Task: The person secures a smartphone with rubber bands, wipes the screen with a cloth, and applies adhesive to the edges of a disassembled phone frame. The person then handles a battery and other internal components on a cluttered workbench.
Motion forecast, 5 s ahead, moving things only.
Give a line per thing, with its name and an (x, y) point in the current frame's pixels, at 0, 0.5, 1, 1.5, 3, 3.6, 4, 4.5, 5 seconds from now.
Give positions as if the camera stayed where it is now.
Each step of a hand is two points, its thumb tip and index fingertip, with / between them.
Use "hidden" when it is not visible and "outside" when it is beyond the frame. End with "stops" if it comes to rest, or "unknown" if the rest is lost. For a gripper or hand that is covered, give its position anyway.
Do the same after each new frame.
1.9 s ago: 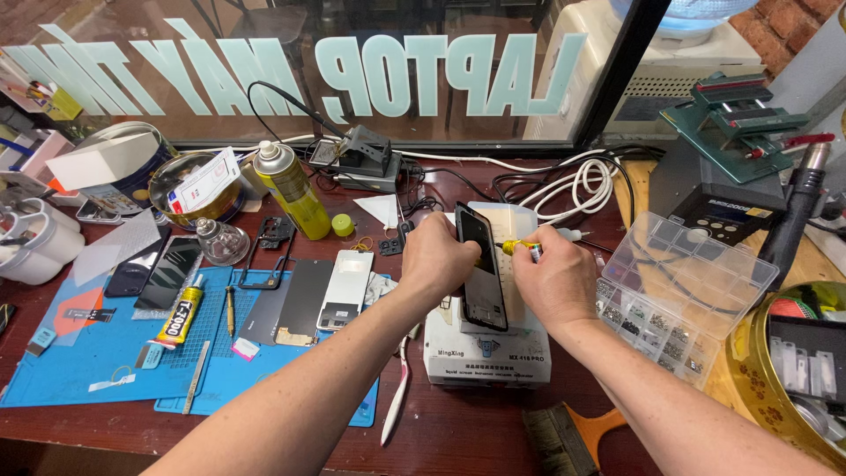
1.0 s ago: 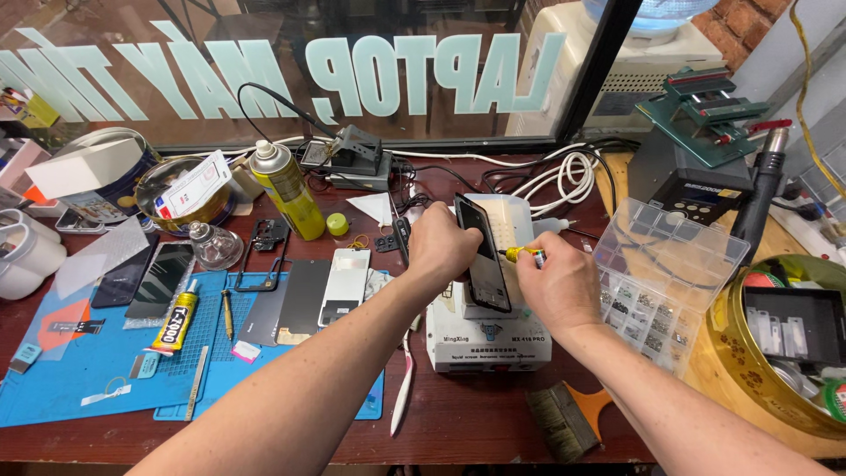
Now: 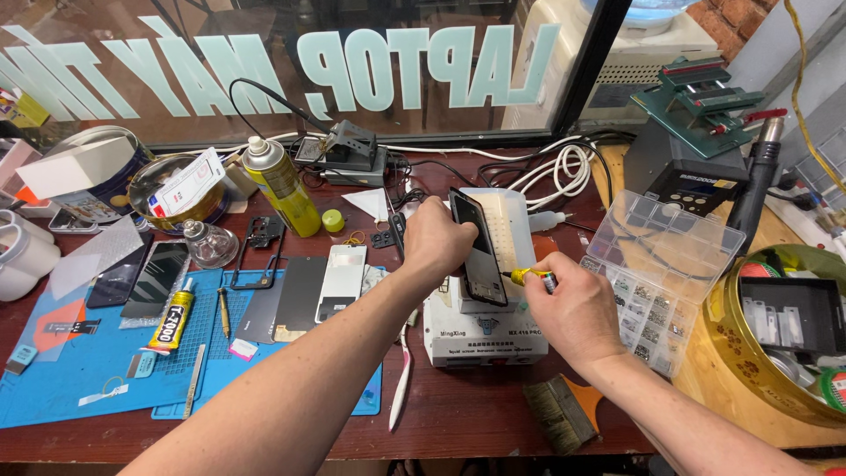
black and silver phone frame: (478, 247) (479, 248) (466, 218) (435, 187) (443, 185) (445, 188) (443, 190) (442, 190) (431, 206)
small yellow glue tube with black nozzle: (531, 276) (541, 297) (578, 270) (540, 192) (512, 205) (511, 217) (508, 228) (507, 234) (532, 235)
left hand: (467, 230)/(450, 226) (468, 231)/(450, 224) (451, 203)/(435, 199) (438, 194)/(418, 195) (441, 192)/(425, 183) (444, 197)/(428, 189) (443, 197)/(427, 190) (441, 199)/(425, 191) (436, 214)/(421, 208)
right hand: (533, 274)/(535, 281) (538, 297)/(541, 299) (574, 273)/(573, 272) (533, 192)/(536, 195) (508, 206)/(515, 207) (506, 220)/(512, 220) (505, 229)/(510, 230) (504, 235)/(509, 237) (536, 229)/(533, 233)

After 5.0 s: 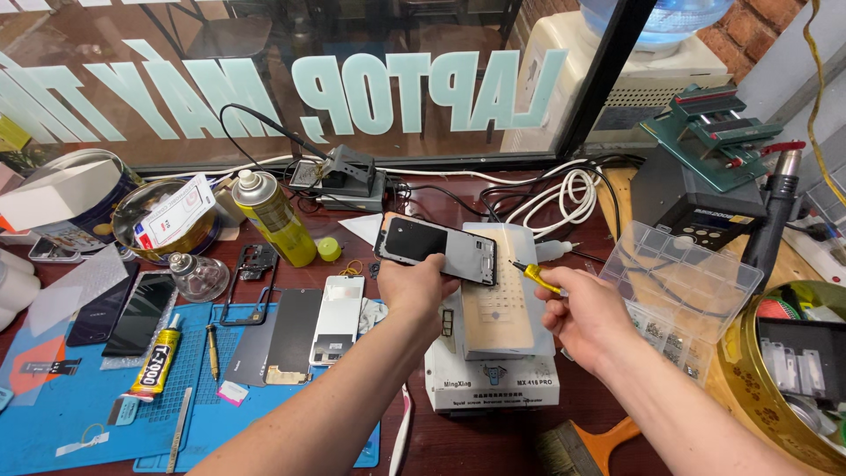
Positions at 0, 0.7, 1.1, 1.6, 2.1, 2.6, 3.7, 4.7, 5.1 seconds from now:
black and silver phone frame: (438, 249) (433, 256) (449, 236) (456, 236) (455, 233) (459, 231) (457, 231) (473, 265) (479, 276)
small yellow glue tube with black nozzle: (545, 279) (548, 256) (531, 245) (526, 248) (522, 247) (522, 253) (522, 272) (570, 258) (565, 258)
left hand: (443, 257)/(427, 250) (437, 263)/(433, 266) (453, 244)/(435, 237) (460, 244)/(442, 232) (460, 245)/(443, 233) (463, 243)/(446, 234) (460, 243)/(442, 229) (461, 276)/(471, 289) (498, 300)/(508, 317)
right hand: (549, 273)/(545, 277) (543, 255)/(544, 257) (525, 244)/(529, 246) (520, 246)/(528, 247) (519, 247)/(529, 243) (519, 253)/(526, 251) (518, 273)/(523, 278) (576, 257)/(575, 258) (567, 255)/(568, 255)

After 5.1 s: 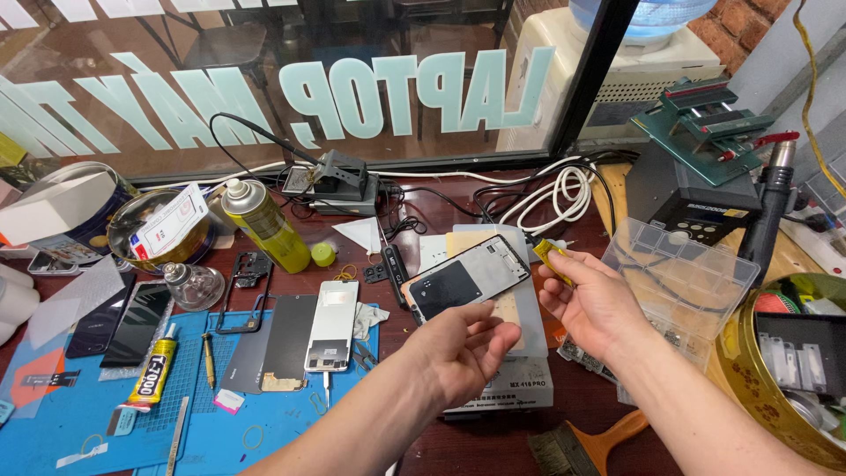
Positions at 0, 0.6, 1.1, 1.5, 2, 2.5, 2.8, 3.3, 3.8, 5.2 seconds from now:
small yellow glue tube with black nozzle: (553, 259) (528, 271) (538, 237) (506, 240) (501, 242) (498, 244) (499, 248) (494, 258) (494, 270) (516, 316)
left hand: (486, 303)/(496, 320) (469, 276)/(453, 257) (447, 267)/(446, 266) (459, 278)/(453, 278) (460, 278)/(455, 279) (462, 276)/(456, 277) (461, 276)/(455, 278) (454, 275)/(446, 278) (452, 273)/(443, 275) (462, 280)/(451, 279)
right hand: (555, 256)/(555, 256) (529, 267)/(528, 268) (529, 238)/(532, 236) (501, 238)/(507, 237) (495, 243)/(506, 239) (494, 244)/(505, 240) (494, 249)/(505, 248) (490, 259)/(499, 257) (489, 269)/(500, 269) (513, 315)/(520, 317)

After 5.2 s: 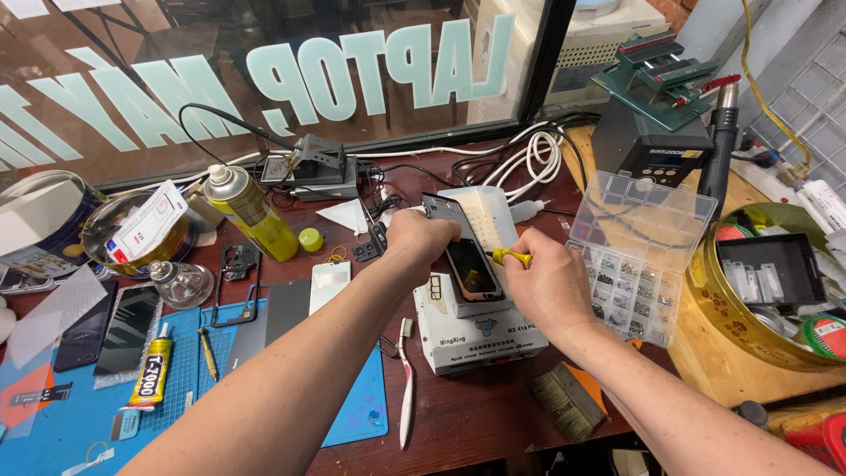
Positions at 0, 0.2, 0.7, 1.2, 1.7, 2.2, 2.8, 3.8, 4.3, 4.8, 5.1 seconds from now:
black and silver phone frame: (463, 247) (461, 247) (463, 249) (462, 247) (439, 225) (422, 209) (425, 207) (426, 209) (441, 228) (449, 243) (466, 240)
small yellow glue tube with black nozzle: (512, 258) (514, 264) (522, 275) (532, 288) (552, 247) (505, 226) (500, 225) (502, 234) (546, 218) (534, 227) (533, 208)
left hand: (457, 233)/(446, 234) (457, 233)/(447, 234) (457, 234)/(447, 233) (457, 234)/(447, 233) (431, 214)/(430, 210) (420, 211)/(407, 204) (422, 213)/(409, 208) (424, 214)/(411, 208) (429, 219)/(424, 218) (438, 232)/(438, 231) (456, 227)/(459, 226)
right hand: (509, 257)/(515, 258) (511, 261)/(518, 261) (518, 273)/(525, 274) (528, 290)/(532, 292) (543, 252)/(545, 256) (499, 225)/(504, 227) (496, 224)/(502, 224) (496, 232)/(502, 231) (532, 217)/(534, 219) (532, 220)/(528, 220) (534, 212)/(528, 206)

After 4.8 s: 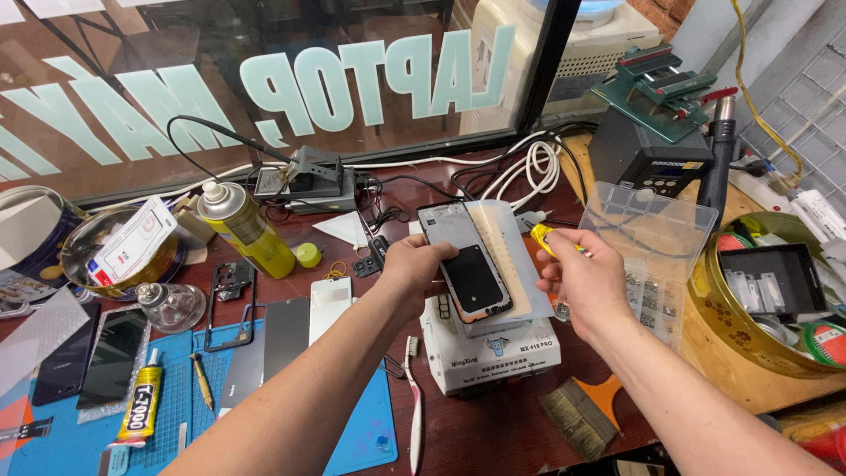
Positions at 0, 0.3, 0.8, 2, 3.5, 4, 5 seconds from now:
black and silver phone frame: (464, 260) (481, 257) (485, 267) (491, 258) stops
small yellow glue tube with black nozzle: (554, 243) (554, 225) (584, 231) (157, 316) (246, 361) (271, 354) (239, 365)
white-backed phone display panel: (329, 309) (329, 309) (329, 309) (329, 309) (329, 322) (319, 330) (356, 289)
left hand: (454, 250)/(453, 249) (473, 245)/(475, 244) (467, 248)/(456, 261) (151, 298)/(166, 298) (267, 361)/(264, 357) (286, 361)/(285, 344) (245, 344)/(248, 347)
right hand: (553, 237)/(547, 236) (555, 229)/(548, 222) (585, 225)/(582, 217) (314, 353)/(320, 352) (346, 343)/(365, 319) (336, 326)/(342, 332) (367, 286)/(372, 284)

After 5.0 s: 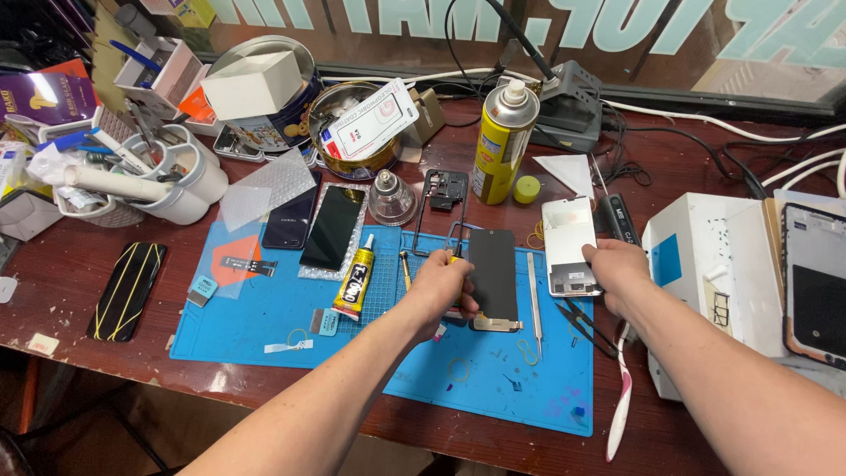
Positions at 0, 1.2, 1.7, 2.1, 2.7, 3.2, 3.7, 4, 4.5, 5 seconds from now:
small yellow glue tube with black nozzle: (456, 282) (529, 302) (569, 307) (557, 284) (597, 273) (679, 267) (723, 280) (715, 280) (700, 281) (691, 279)
white-backed phone display panel: (571, 247) (580, 265) stops
small white glue cap: hidden (721, 277) hidden hidden hidden (730, 244) (792, 214) (842, 190) (792, 208) (775, 210)
left hand: (470, 265)/(466, 267) (543, 291)/(542, 285) (583, 297)/(582, 293) (572, 276)/(571, 268) (614, 256)/(618, 257) (696, 248)/(699, 252) (740, 257)/(747, 261) (738, 264)/(736, 268) (720, 264)/(723, 265) (716, 262)/(720, 265)
right hand: (586, 248)/(584, 248) (615, 306)/(619, 284) (681, 271)/(680, 260) (690, 273)/(684, 263) (690, 258)/(679, 251) (716, 223)/(702, 207) (743, 229)/(722, 235) (820, 159)/(789, 163) (772, 175)/(749, 177) (751, 179)/(734, 181)

